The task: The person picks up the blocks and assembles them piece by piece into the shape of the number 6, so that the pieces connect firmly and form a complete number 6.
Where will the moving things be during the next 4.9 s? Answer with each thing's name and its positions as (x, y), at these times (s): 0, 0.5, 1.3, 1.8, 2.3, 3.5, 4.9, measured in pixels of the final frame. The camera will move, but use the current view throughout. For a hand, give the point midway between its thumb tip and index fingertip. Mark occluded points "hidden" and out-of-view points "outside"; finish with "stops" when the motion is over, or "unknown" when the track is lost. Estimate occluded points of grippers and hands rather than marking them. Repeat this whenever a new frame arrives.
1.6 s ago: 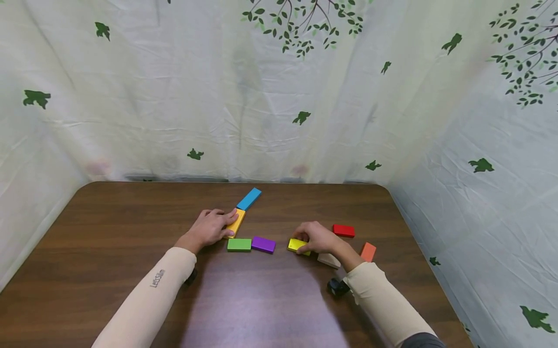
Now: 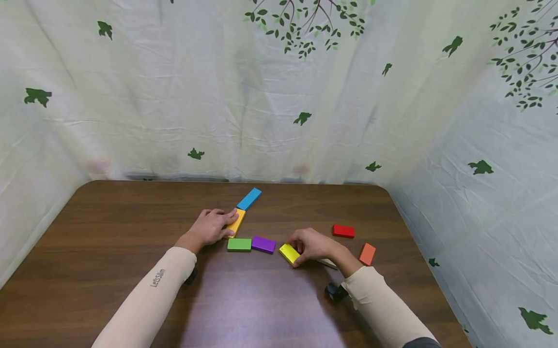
right hand: (282, 254) (281, 255) (277, 255) (277, 255) (277, 255) (288, 253) (319, 260)

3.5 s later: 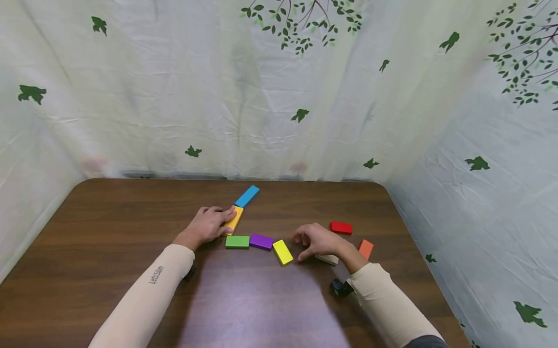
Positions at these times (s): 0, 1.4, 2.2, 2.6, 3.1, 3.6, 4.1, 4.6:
beige wooden block: (327, 258) (327, 257) (327, 257) (326, 257) (323, 259) (319, 261) (316, 264) (311, 268)
right hand: (286, 250) (317, 257) (319, 255) (317, 257) (316, 260) (311, 261) (308, 264) (302, 268)

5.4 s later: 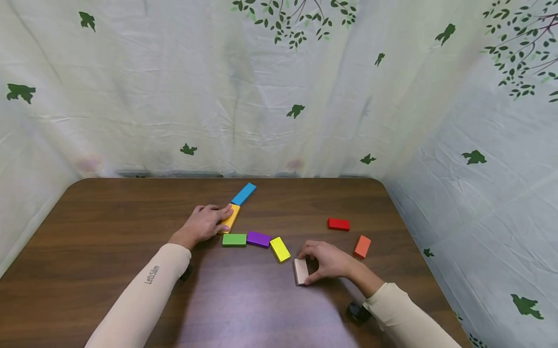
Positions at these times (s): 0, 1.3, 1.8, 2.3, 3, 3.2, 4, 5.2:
beige wooden block: (301, 272) (291, 274) (288, 273) stops
right hand: (292, 272) (282, 275) (280, 275) (279, 275) (278, 275) (278, 275) (290, 258) (326, 225)

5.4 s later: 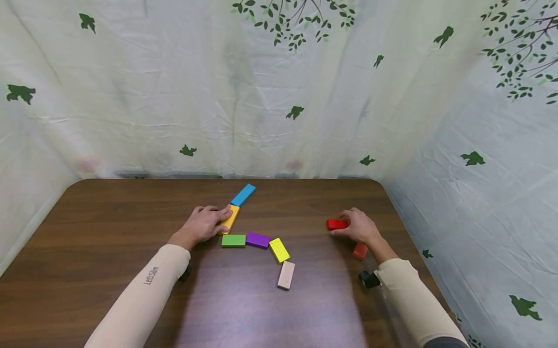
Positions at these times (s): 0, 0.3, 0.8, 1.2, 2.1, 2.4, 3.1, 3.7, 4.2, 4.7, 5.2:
red block: (337, 224) (337, 224) (338, 224) (337, 224) (328, 228) (323, 229) (311, 231) (301, 237) (290, 245) (280, 252) (270, 261)
right hand: (326, 226) (327, 225) (328, 225) (326, 225) (318, 228) (314, 228) (302, 232) (291, 239) (281, 246) (271, 252) (262, 261)

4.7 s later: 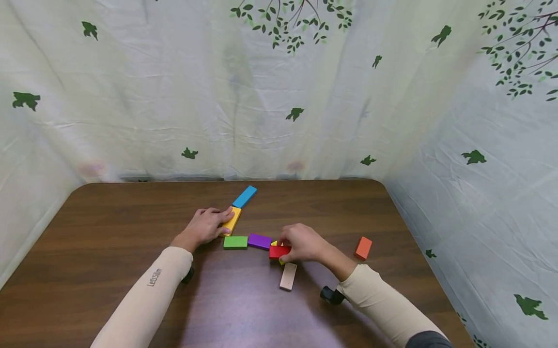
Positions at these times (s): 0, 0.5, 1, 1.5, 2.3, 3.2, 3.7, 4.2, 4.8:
red block: (281, 252) (271, 261) (265, 272) (262, 281) (263, 287) (264, 289) (267, 292) stops
right hand: (272, 253) (263, 262) (258, 273) (255, 281) (250, 286) (248, 292) stops

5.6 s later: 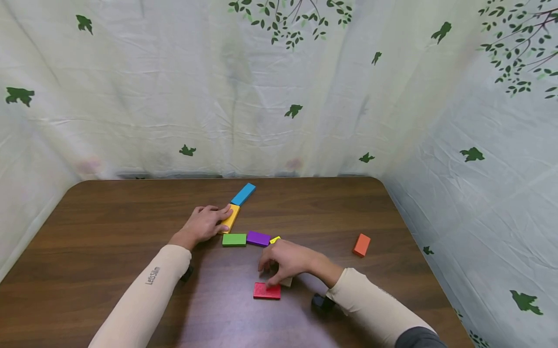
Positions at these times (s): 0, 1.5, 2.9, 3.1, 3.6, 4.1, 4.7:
orange block: (362, 245) (362, 245) (356, 244) (351, 244) (342, 243) (337, 243) (328, 244)
right hand: (256, 278) (340, 237) (348, 246) (343, 246) (332, 245) (326, 243) (318, 244)

